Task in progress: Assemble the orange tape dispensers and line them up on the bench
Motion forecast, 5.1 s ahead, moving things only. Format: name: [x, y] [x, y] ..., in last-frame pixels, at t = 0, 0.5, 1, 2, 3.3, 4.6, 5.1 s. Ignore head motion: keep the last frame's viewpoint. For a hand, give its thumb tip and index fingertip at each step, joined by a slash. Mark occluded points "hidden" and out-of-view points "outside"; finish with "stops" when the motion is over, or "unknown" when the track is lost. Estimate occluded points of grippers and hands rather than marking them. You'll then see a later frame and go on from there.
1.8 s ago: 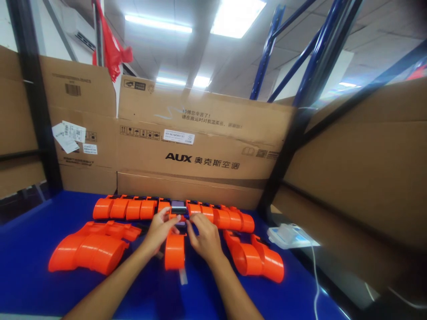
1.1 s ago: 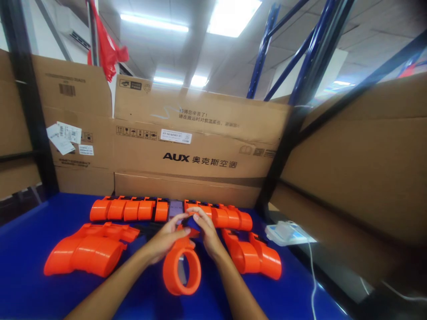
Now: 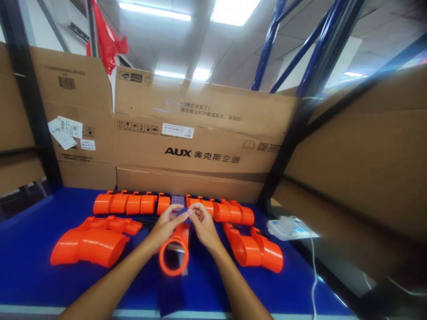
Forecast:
orange tape dispenser: [175, 252] [172, 246] [170, 240] [177, 243] [190, 227] [195, 215] [178, 207]
small blue plastic clip: [181, 213] [175, 207] [170, 201] [176, 207] [178, 208] hidden hidden
blue plastic cover: hidden hidden hidden [193, 214] [193, 211] [197, 203] [195, 195]
right hand: [189, 209]/[189, 209] [175, 254]/[180, 251] [195, 214]/[197, 221] [195, 207]/[195, 206] [191, 212]/[189, 200] [206, 210]/[202, 195] [216, 203]/[197, 195]

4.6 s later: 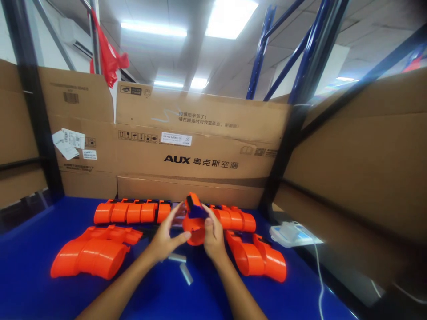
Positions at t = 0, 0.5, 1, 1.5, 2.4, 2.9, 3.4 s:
orange tape dispenser: [194, 222] [177, 215] [83, 201] [82, 207] [80, 220] stops
orange tape dispenser: [111, 255] [111, 255] [111, 255] [111, 255] [154, 234] [180, 233] hidden
blue plastic cover: [197, 211] [195, 202] [99, 188] hidden hidden hidden hidden
left hand: [189, 232]/[183, 203] [179, 218]/[175, 197] [89, 195]/[83, 187] unknown
right hand: [205, 217]/[202, 202] [215, 210]/[197, 202] [204, 209]/[190, 212] [205, 209]/[191, 215] [188, 216]/[182, 211] [199, 210]/[195, 211] [177, 247]/[178, 244]

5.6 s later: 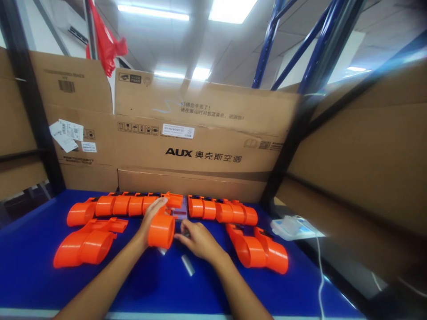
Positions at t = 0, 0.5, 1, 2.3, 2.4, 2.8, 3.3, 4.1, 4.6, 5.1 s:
orange tape dispenser: hidden hidden [164, 229] [177, 240] [176, 241] [170, 230] [177, 238] [158, 213] [163, 220] [161, 216]
metal blade strip: hidden hidden hidden [196, 205] [195, 206] [187, 197] [184, 199] [161, 185] [168, 189] [166, 188]
right hand: [177, 236]/[182, 234] [184, 249]/[172, 246] [184, 233]/[180, 234] [200, 206]/[197, 205] [199, 206]/[195, 206] [202, 205]/[198, 196] [195, 211]/[190, 208] [173, 236]/[161, 229] [172, 234]/[166, 230] [178, 233]/[177, 230]

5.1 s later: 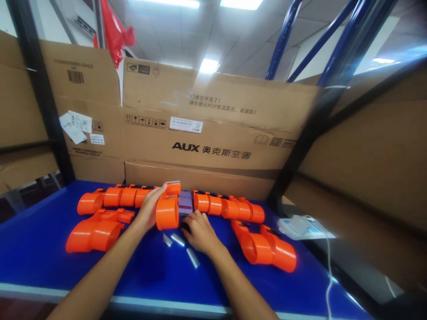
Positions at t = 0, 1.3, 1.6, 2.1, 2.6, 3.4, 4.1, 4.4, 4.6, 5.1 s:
orange tape dispenser: [167, 209] [197, 245] [193, 246] [189, 247] [178, 237] [180, 244] stops
metal blade strip: [173, 182] [190, 210] [188, 208] hidden hidden hidden hidden hidden hidden hidden
black plastic strip: [185, 226] [201, 209] [201, 207] [194, 209] [183, 201] [186, 205] stops
small blue plastic clip: hidden hidden hidden hidden hidden hidden [198, 208] [198, 212] [195, 217] [189, 222]
left hand: [168, 187]/[170, 189] [193, 213]/[192, 211] [193, 214]/[191, 208] [193, 217]/[191, 207] [185, 208]/[182, 200] [189, 212]/[185, 203] [190, 210]/[185, 203] [189, 209]/[184, 203] [189, 210]/[185, 203] [190, 212]/[186, 204]
right hand: [184, 227]/[183, 224] [205, 211]/[205, 206] [205, 210]/[203, 204] [200, 213]/[196, 207] [205, 220]/[204, 219] [202, 222]/[199, 219] [199, 211]/[204, 209] [200, 213]/[202, 212] [198, 214]/[201, 215] [198, 217]/[197, 219]

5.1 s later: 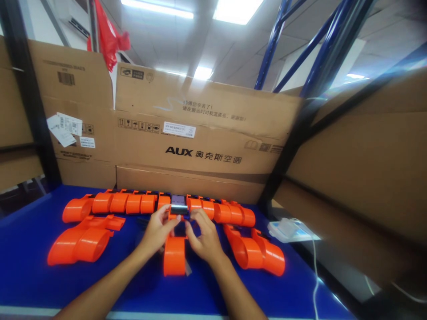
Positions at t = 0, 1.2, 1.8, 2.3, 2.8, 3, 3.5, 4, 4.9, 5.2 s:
orange tape dispenser: [175, 250] [176, 264] [150, 216] [151, 220] [180, 231] [190, 233] [192, 231] [190, 229] [171, 211] [169, 210]
small blue plastic clip: [181, 228] [181, 219] [142, 185] [146, 186] [168, 199] [173, 204] [174, 206] [173, 206] hidden hidden
blue plastic cover: hidden hidden hidden hidden [190, 205] [190, 206] [191, 205] [188, 210] [186, 218] [186, 217]
left hand: [183, 218]/[178, 209] [186, 225]/[188, 215] [142, 187]/[155, 189] [145, 187]/[157, 188] [167, 202]/[169, 199] [173, 208]/[173, 203] [174, 209]/[174, 202] [174, 209]/[174, 201] [175, 212]/[172, 195] [175, 212]/[170, 198]
right hand: [190, 223]/[189, 224] [189, 216]/[194, 217] [161, 256]/[155, 239] [162, 243]/[154, 235] [197, 209]/[199, 201] [197, 210]/[197, 206] [196, 212]/[196, 205] [193, 216]/[192, 206] [185, 228]/[189, 204] [184, 228]/[188, 205]

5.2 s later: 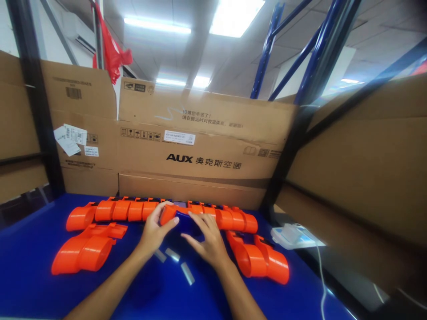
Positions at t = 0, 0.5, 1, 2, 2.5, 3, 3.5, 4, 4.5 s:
orange tape dispenser: [170, 216] [171, 212] [180, 223] [17, 261] [71, 257] [78, 255] stops
orange tape dispenser: [96, 251] [96, 251] [96, 251] [96, 251] [96, 251] [96, 251] [128, 240] [176, 248] [186, 239]
black plastic strip: hidden hidden [185, 195] [57, 227] hidden hidden hidden hidden hidden
blue plastic cover: [187, 223] [189, 219] [191, 209] [66, 231] hidden hidden hidden hidden hidden
left hand: [177, 218]/[172, 204] [178, 218]/[173, 198] [183, 226]/[178, 203] [37, 239]/[34, 235] [77, 249]/[85, 229] [102, 259]/[123, 224] [119, 248]/[143, 222] [168, 267]/[195, 239] [190, 214]/[193, 214]
right hand: [186, 235]/[189, 211] [188, 230]/[194, 208] [193, 221]/[186, 211] [198, 217]/[187, 218] [197, 218]/[187, 220] [195, 220]/[185, 224] [191, 222]/[184, 229] [187, 219]/[184, 213] [198, 213]/[196, 208]

